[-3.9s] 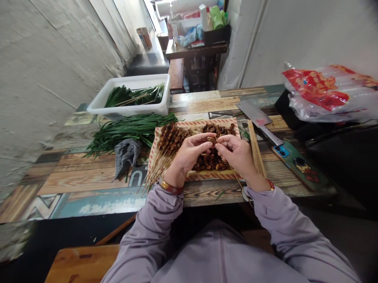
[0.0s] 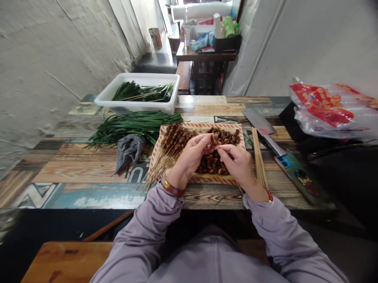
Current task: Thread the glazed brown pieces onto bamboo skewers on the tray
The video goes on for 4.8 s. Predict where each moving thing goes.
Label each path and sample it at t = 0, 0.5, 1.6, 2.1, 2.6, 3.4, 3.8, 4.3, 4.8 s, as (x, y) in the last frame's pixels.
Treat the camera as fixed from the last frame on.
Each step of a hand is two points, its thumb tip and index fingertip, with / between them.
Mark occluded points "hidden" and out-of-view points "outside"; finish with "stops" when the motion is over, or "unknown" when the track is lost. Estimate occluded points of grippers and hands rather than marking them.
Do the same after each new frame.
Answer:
bamboo skewer: (230, 172) (229, 172) (227, 170) (226, 171) (224, 169) (224, 169) (224, 168) (228, 168) (238, 164)
glazed brown piece: (215, 139) (214, 142) (208, 138) (207, 139) (208, 139) (208, 139) (209, 140) (211, 138) (224, 142)
left hand: (212, 135)/(217, 139) (214, 140)/(211, 137) (207, 135)/(205, 133) (205, 135)/(206, 133) (206, 136)/(208, 134) (207, 137)/(208, 135) (209, 138)/(210, 136) (203, 133)/(205, 128) (200, 140)/(201, 139)
right hand: (220, 150)/(215, 150) (219, 150)/(214, 151) (217, 155)/(213, 153) (217, 155)/(213, 155) (216, 154)/(212, 155) (215, 153)/(211, 153) (215, 151)/(211, 153) (218, 149)/(214, 150) (229, 146)/(225, 146)

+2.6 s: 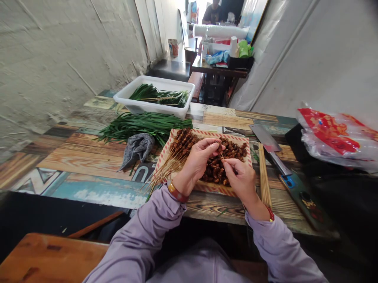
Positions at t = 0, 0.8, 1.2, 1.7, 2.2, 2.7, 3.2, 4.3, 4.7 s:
bamboo skewer: (232, 180) (232, 180) (232, 179) (236, 179) (247, 176) (245, 178) (241, 178) (236, 178) (236, 178)
glazed brown piece: (220, 148) (220, 148) (221, 149) (222, 147) (234, 153) (232, 153) (227, 154) (223, 153) (223, 152)
glazed brown piece: hidden hidden hidden hidden hidden (211, 152) (217, 146) stops
left hand: (220, 145)/(221, 143) (219, 146)/(220, 144) (221, 147)/(221, 145) (217, 141)/(217, 137) (210, 148)/(211, 147) (209, 155)/(208, 155) (220, 150)/(219, 142) (221, 150)/(214, 144) (221, 149)/(221, 141)
right hand: (225, 163)/(220, 164) (225, 162)/(220, 162) (225, 161)/(220, 161) (228, 159)/(223, 159) (239, 157)/(234, 156) (238, 157)/(233, 156) (234, 160)/(228, 159) (229, 162)/(225, 162) (228, 162)/(224, 161)

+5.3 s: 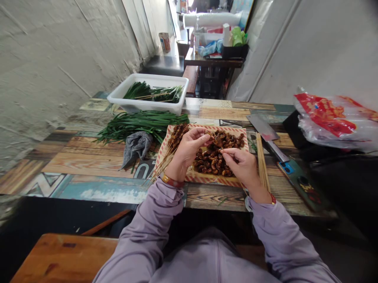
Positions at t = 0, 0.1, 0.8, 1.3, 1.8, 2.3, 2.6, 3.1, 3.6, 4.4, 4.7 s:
glazed brown piece: (210, 136) (210, 135) (209, 134) (210, 136) (202, 134) (202, 133) (202, 133) (202, 134) (202, 134) (204, 135) (205, 137)
left hand: (212, 137)/(207, 134) (211, 137)/(205, 133) (210, 135)/(211, 130) (210, 135)/(210, 131) (202, 131)/(201, 130) (202, 131)/(201, 131) (203, 130)/(201, 131) (203, 131)/(200, 131) (203, 130)/(200, 131) (205, 132)/(201, 132) (206, 133)/(202, 133)

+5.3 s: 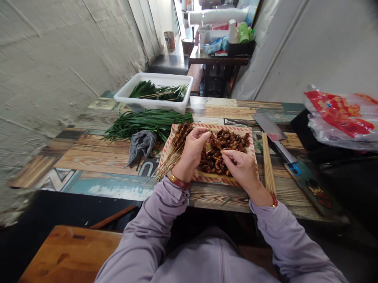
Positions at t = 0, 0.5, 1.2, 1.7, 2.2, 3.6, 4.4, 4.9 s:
bamboo skewer: (234, 168) (233, 167) (232, 168) (233, 169) (233, 166) (232, 165) (229, 163) (227, 165)
glazed brown piece: (211, 136) (209, 132) (212, 134) (212, 133) (214, 130) (212, 124) (208, 129) (207, 132)
left hand: (213, 134)/(208, 134) (208, 127)/(211, 132) (212, 131)/(210, 131) (212, 132)/(210, 131) (217, 133)/(220, 134) (223, 138)/(227, 139) (208, 127)/(208, 129) (206, 128)/(204, 128)

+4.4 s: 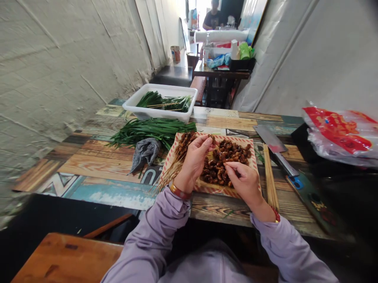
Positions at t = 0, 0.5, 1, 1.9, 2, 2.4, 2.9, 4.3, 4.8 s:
glazed brown piece: (213, 141) (212, 143) (213, 144) (215, 146) (215, 146) (215, 147) (215, 146) (216, 135) (217, 135)
left hand: (213, 139)/(212, 140) (211, 140)/(209, 139) (212, 140)/(209, 139) (214, 142)/(210, 142) (214, 141)/(210, 143) (214, 141)/(210, 143) (214, 142)/(211, 143) (225, 148)/(226, 146) (225, 148)/(229, 145)

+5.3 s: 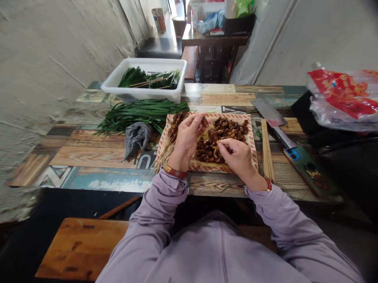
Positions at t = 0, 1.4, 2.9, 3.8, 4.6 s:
bamboo skewer: (226, 154) (235, 147) (231, 151) (231, 152) (229, 153)
glazed brown piece: (205, 122) (221, 113) (211, 123) (210, 128) (207, 127)
glazed brown piece: hidden hidden (203, 118) (205, 121) (194, 120)
left hand: (204, 115)/(206, 117) (209, 125)/(209, 126) (205, 123)/(206, 115) (208, 126)/(205, 121) (195, 116)/(193, 116)
right hand: (220, 145)/(216, 146) (231, 137)/(227, 139) (225, 143)/(221, 145) (226, 143)/(222, 144) (224, 146)/(220, 147)

